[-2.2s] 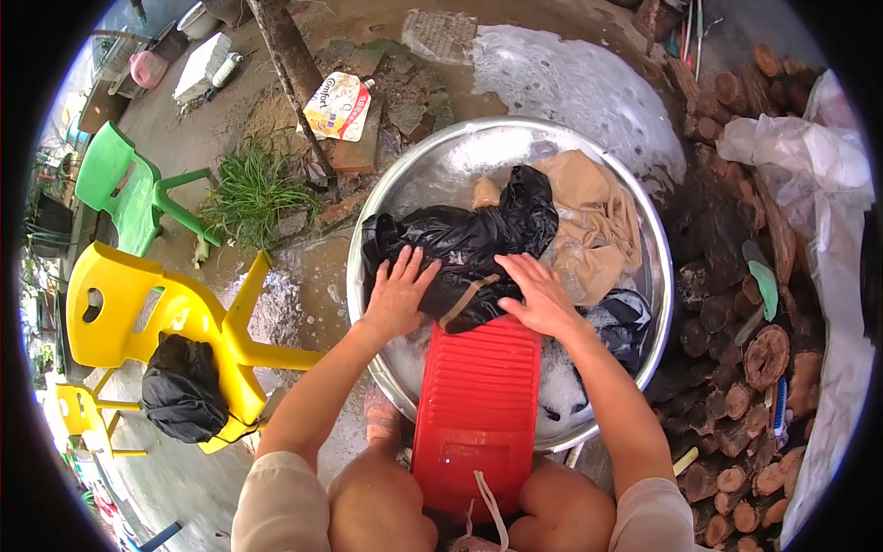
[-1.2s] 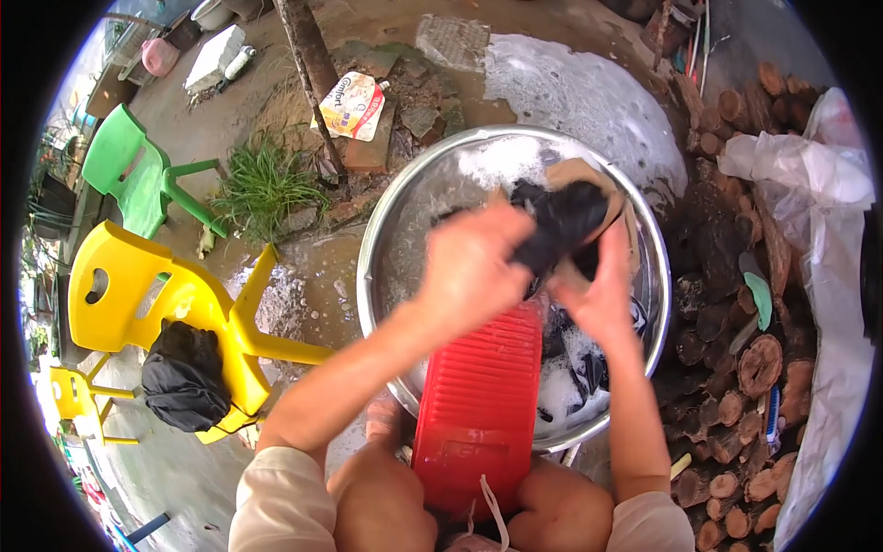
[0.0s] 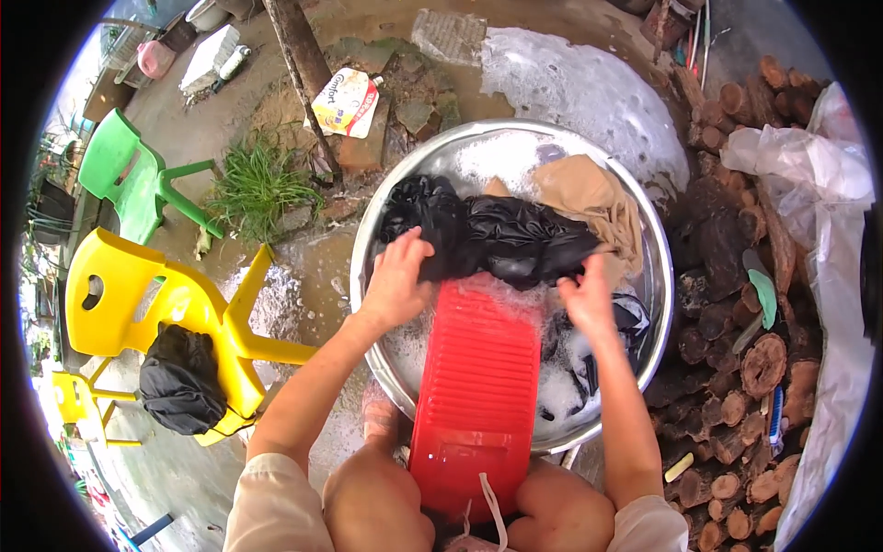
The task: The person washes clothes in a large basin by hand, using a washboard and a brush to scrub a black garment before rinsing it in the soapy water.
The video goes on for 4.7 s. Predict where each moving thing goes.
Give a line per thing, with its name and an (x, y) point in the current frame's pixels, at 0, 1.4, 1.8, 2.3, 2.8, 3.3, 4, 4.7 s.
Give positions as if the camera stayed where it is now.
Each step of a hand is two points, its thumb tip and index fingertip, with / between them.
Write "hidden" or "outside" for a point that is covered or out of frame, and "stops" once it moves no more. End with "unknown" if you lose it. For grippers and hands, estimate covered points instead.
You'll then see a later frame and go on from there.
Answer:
black garment with tan trim: (490, 237) (497, 326) (498, 298) (515, 275) (463, 240) (496, 244) (463, 233) (532, 268)
left hand: (422, 281)/(428, 241) (501, 374)/(490, 355) (499, 294)/(486, 273) (460, 243)/(444, 256) (418, 311)/(429, 267) (440, 297)/(433, 263) (438, 277)/(437, 255) (574, 344)/(576, 318)
right hand: (565, 279)/(579, 248) (510, 358)/(516, 355) (510, 292)/(519, 274) (578, 232)/(574, 226) (499, 262)/(500, 227) (568, 255)/(565, 242) (479, 306)/(478, 268) (561, 253)/(530, 253)

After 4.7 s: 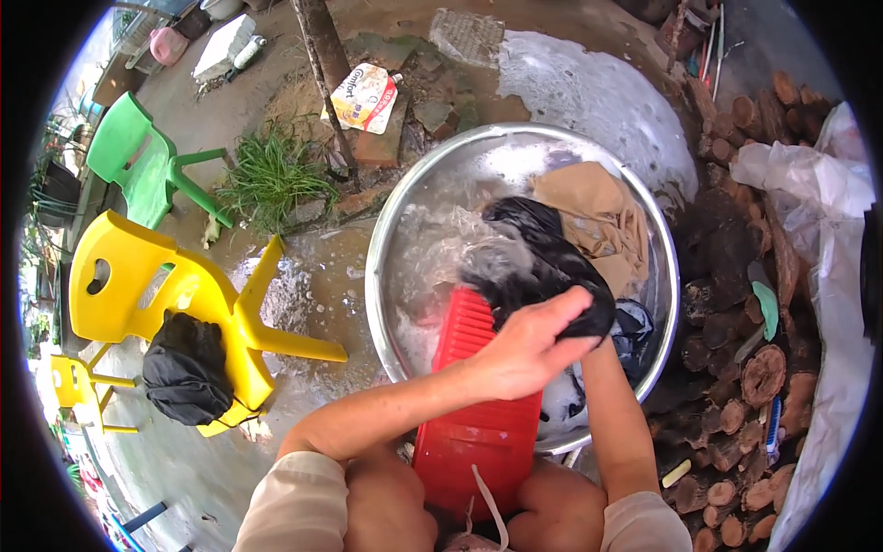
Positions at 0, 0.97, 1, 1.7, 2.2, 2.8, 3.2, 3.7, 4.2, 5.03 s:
black garment with tan trim: (545, 269) (517, 316) (510, 323) (515, 245) (462, 251) (504, 249) (529, 239) (516, 263) (505, 280) (469, 235)
left hand: (586, 346)/(589, 320) (513, 300)/(511, 271) (510, 304)/(508, 274) (464, 225)/(446, 226) (436, 296)/(444, 258) (436, 235)/(423, 237) (469, 286)/(467, 285) (446, 279)/(428, 266) (477, 279)/(460, 254) (446, 283)/(445, 246)
right hand: (572, 255)/(542, 255) (529, 293)/(535, 286) (527, 299)/(533, 293) (580, 212)/(569, 213) (489, 288)/(493, 253) (604, 223)/(603, 213) (660, 252)/(662, 243) (541, 287)/(539, 267) (523, 290)/(538, 263) (486, 263)/(490, 225)

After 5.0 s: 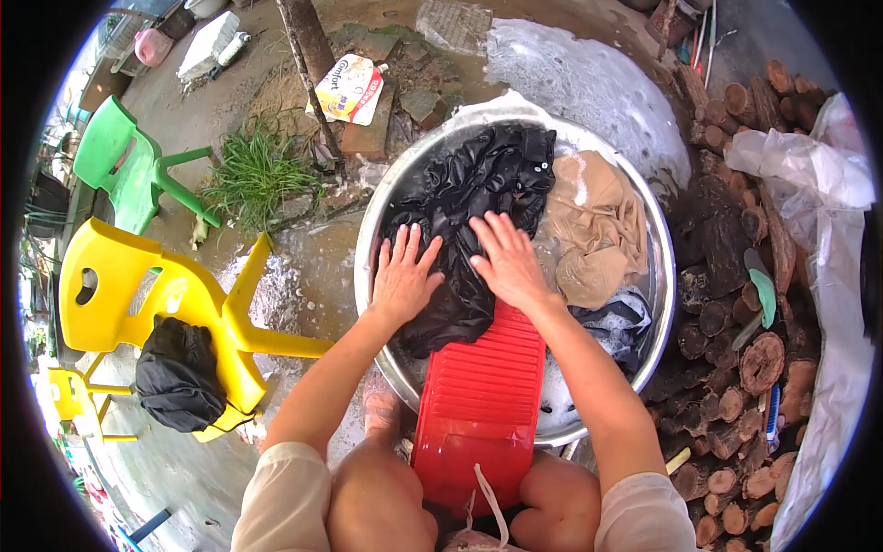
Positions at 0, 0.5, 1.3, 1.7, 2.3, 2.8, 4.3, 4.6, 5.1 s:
black garment with tan trim: (462, 228) (461, 233) (498, 332) (504, 323) (536, 313) (504, 192) (514, 152) (457, 196) (447, 205)
left hand: (440, 277)/(438, 239) (421, 242)/(403, 235) (504, 325)/(493, 301) (504, 288)/(496, 276) (484, 332)/(475, 307) (400, 315)/(411, 296) (388, 242)/(380, 236) (435, 253)/(423, 221) (474, 266)/(465, 260)
right hand: (480, 256)/(483, 217) (504, 309)/(501, 280) (497, 361)/(502, 341) (518, 304)/(525, 287) (590, 264)/(589, 259) (578, 216)/(583, 203) (632, 67)/(622, 50) (491, 252)/(485, 230) (540, 240)/(535, 236)

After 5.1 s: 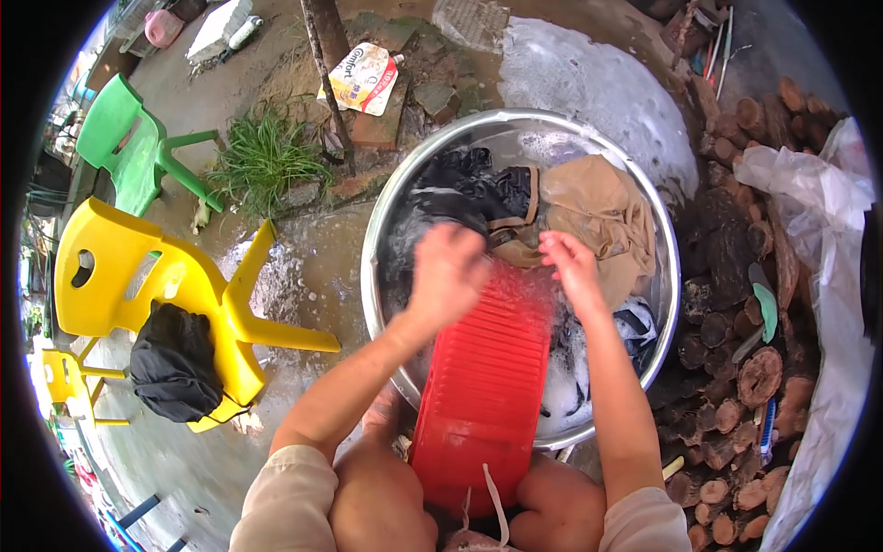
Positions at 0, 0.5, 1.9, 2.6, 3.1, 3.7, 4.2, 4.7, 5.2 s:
black garment with tan trim: (455, 200) (527, 264) (504, 205) (470, 210) (491, 217) (502, 263) (504, 316) (499, 349) (498, 370)
left hand: (480, 263)/(471, 257) (504, 335)/(487, 294) (440, 271)/(434, 263) (345, 237)/(344, 233) (436, 267)/(441, 236) (518, 283)/(521, 256) (480, 309)/(496, 267) (499, 339)/(488, 332) (497, 363)/(498, 339)
right hand: (548, 240)/(541, 236) (601, 243)/(598, 231) (513, 251)/(504, 223) (587, 149)/(579, 124) (518, 239)/(516, 211) (579, 315)/(572, 283) (546, 349)/(534, 330) (517, 335)/(518, 328) (509, 361)/(512, 349)

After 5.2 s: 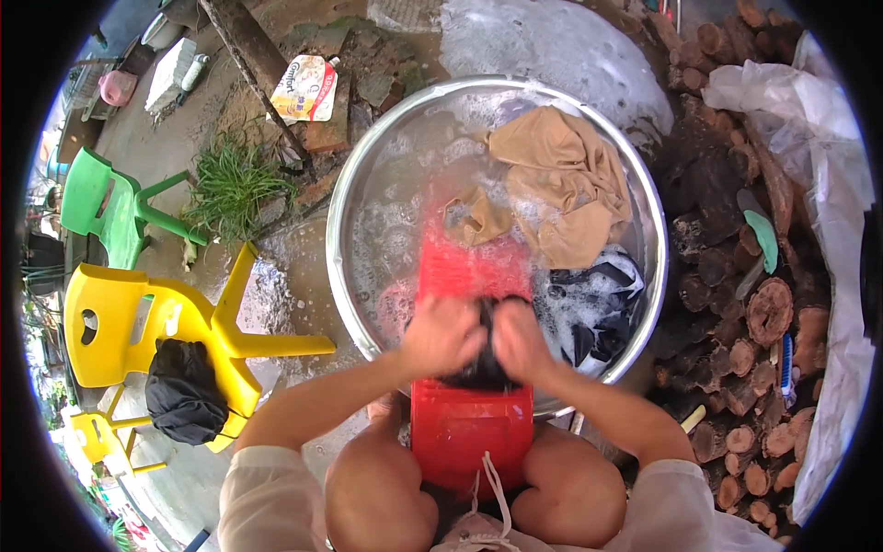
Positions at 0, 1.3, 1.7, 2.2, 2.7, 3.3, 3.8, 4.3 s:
black garment with tan trim: (483, 345) (415, 347) (525, 380) (547, 355) (488, 371) (259, 216) (423, 228) (415, 206)
left hand: (480, 338)/(477, 314) (513, 401)/(520, 384) (468, 354)/(456, 300) (499, 373)/(496, 312) (498, 347)/(508, 312) (101, 404)/(56, 266) (388, 317)/(396, 277) (410, 299)/(406, 292)
right hand: (493, 334)/(495, 322) (530, 309)/(505, 300) (602, 391)/(619, 337) (655, 291)/(693, 239) (587, 313)/(594, 238) (596, 73)/outside (493, 211)/(477, 189) (411, 259)/(399, 230)

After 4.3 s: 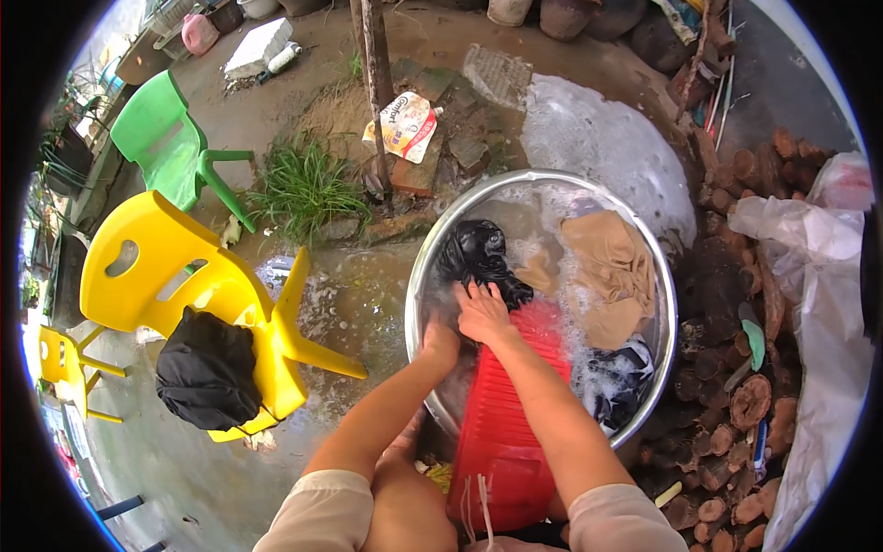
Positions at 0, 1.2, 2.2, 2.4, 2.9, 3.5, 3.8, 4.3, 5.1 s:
black garment with tan trim: (477, 265) (502, 262) (488, 268) (479, 289) (596, 301) (611, 374) (569, 366) (595, 339) (581, 334)
left hand: (451, 346)/(445, 339) (467, 331)/(474, 302) (456, 333)/(455, 320) (461, 317)/(459, 312) (577, 332)/(525, 236) (597, 359)/(615, 337) (545, 312)/(550, 292) (568, 293)/(576, 283) (560, 290)/(538, 281)
right hand: (464, 311)/(458, 283) (504, 307)/(496, 270) (463, 315)/(464, 303) (480, 299)/(472, 285) (665, 277)/(669, 228) (620, 358)/(593, 345) (598, 373)/(578, 345) (643, 323)/(630, 308) (620, 322)/(621, 305)

